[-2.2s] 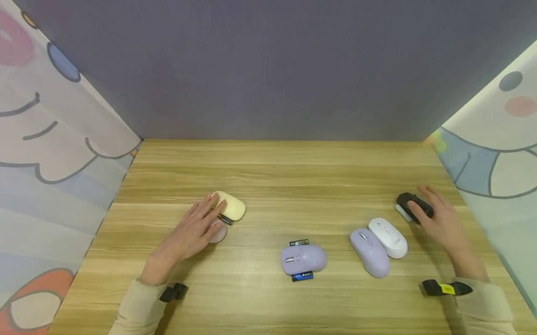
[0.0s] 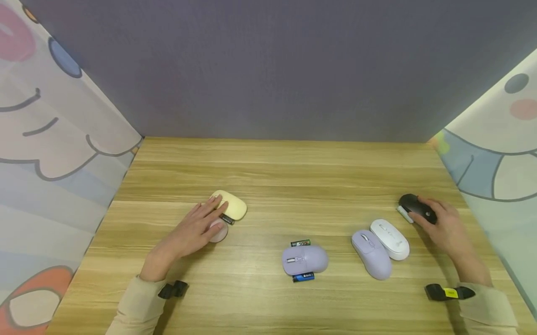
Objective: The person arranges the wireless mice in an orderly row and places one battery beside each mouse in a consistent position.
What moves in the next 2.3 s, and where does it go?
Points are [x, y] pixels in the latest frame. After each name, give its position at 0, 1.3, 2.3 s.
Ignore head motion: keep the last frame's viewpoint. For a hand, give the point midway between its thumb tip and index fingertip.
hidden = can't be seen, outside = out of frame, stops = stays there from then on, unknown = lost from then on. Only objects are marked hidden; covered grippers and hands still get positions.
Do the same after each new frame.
black wireless mouse: [417, 208] [413, 193] [378, 176]
right hand: [423, 208] [419, 191] [381, 176]

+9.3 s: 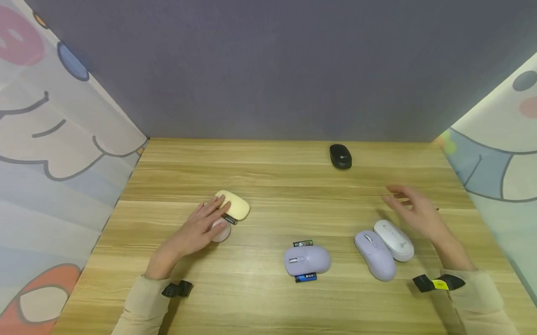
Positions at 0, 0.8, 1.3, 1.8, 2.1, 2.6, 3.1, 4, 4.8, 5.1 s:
white wireless mouse: [394, 240] [394, 240] [394, 240] [393, 240] [394, 240] [396, 238] [395, 238] [395, 236] [385, 218] [375, 207]
right hand: [393, 195] [396, 219] [393, 228] [392, 229] [391, 230] [392, 232] [392, 235] [389, 234] [382, 214] [372, 202]

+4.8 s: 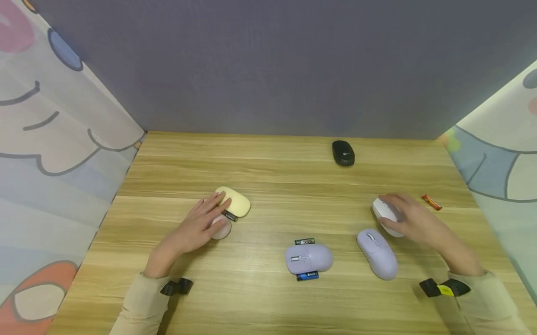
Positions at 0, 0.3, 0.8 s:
white wireless mouse: [388, 217] [379, 206] [364, 192]
right hand: [386, 213] [376, 201] [361, 187]

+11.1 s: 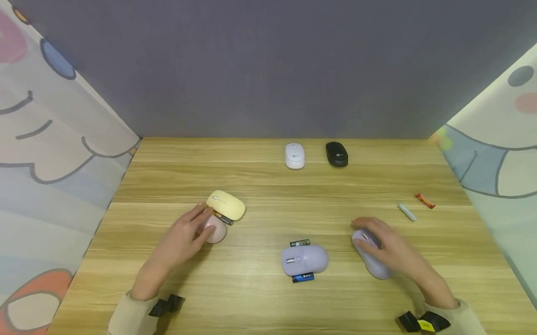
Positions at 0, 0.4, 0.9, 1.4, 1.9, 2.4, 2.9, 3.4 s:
pink wireless mouse: [211, 229] [211, 229] [203, 235] [199, 234] [195, 232] [192, 231] stops
left hand: [209, 221] [207, 222] [204, 229] [198, 226] [191, 225] [189, 225] [180, 224] [182, 223]

